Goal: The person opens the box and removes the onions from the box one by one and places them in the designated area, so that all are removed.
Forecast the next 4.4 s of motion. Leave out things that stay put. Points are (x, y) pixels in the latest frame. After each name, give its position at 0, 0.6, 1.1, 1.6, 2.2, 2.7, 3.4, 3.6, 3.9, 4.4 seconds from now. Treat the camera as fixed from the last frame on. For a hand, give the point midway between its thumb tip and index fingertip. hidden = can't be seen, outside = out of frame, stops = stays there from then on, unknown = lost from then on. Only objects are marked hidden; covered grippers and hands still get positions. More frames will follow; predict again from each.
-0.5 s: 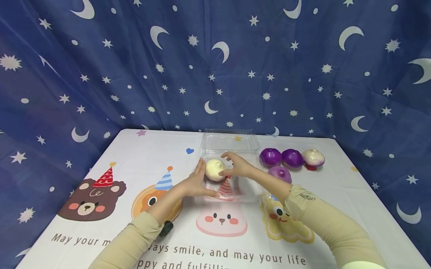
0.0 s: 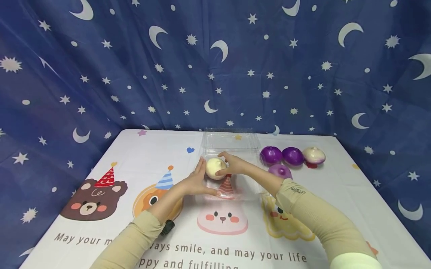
pale white onion: (215, 168) (216, 169) (217, 171) (221, 172) (231, 166) (241, 167) (254, 170) (259, 169) (266, 166) (275, 158)
right hand: (217, 165) (216, 167) (218, 169) (222, 170) (232, 164) (243, 165) (257, 168) (261, 168) (268, 164) (277, 156)

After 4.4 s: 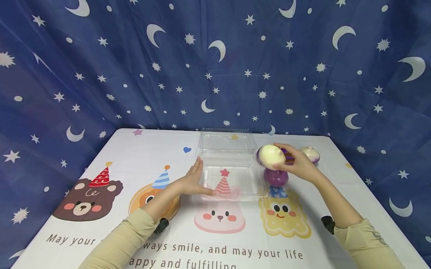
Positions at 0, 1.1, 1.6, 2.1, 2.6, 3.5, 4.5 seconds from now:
pale white onion: (271, 157) (294, 160) (297, 164) (299, 168) (298, 173) (297, 174) hidden
right hand: (273, 155) (295, 159) (298, 162) (300, 166) (298, 171) (296, 173) unknown

